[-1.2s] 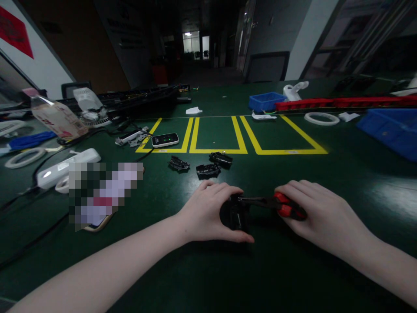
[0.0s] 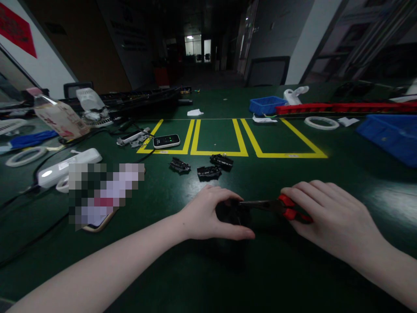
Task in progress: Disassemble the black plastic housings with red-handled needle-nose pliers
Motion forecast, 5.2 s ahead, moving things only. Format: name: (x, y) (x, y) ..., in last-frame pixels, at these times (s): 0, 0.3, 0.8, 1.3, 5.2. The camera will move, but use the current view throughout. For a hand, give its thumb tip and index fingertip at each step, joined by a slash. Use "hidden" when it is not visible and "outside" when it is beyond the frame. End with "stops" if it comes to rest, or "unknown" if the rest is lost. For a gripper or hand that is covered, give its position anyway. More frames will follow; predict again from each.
black plastic housing: (233, 213) (235, 214) (236, 216) (236, 217) (228, 204)
left hand: (255, 243)/(247, 203) (254, 243)/(248, 199) (254, 249)/(249, 196) (254, 250)/(246, 197) (232, 210)/(233, 192)
right hand: (293, 208)/(278, 195) (289, 207)/(280, 194) (283, 211)/(277, 199) (282, 213)/(274, 201) (282, 214)/(272, 189)

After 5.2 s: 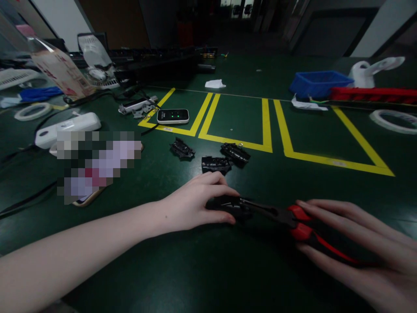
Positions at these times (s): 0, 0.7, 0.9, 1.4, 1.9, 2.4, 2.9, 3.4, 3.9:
red-handled needle-nose pliers: (293, 222) (329, 183) (357, 183) (284, 234) (272, 233) (298, 227) (283, 230) (266, 212) (292, 229)
black plastic housing: (231, 207) (236, 207) (241, 198) (301, 152) (320, 155) stops
left hand: (234, 220)/(241, 197) (234, 220)/(245, 189) (241, 210)/(250, 183) (312, 161)/(313, 151) (342, 158)/(342, 145) (314, 211)/(313, 197) (259, 228)/(272, 223) (240, 208)/(260, 200) (259, 221)/(275, 197)
right hand: (303, 242)/(297, 206) (332, 203)/(336, 180) (351, 204)/(353, 178) (298, 260)/(289, 220) (286, 262)/(274, 220) (298, 247)/(285, 212) (304, 253)/(290, 210) (299, 248)/(315, 198) (328, 274)/(391, 219)

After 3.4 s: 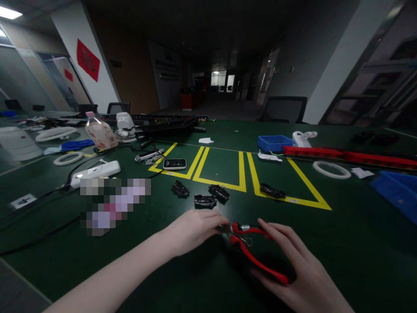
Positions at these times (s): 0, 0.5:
red-handled needle-nose pliers: (235, 234) (246, 242)
left hand: (218, 232)/(231, 225) (227, 237)/(237, 221)
right hand: (259, 263)/(258, 221) (269, 272)/(286, 228)

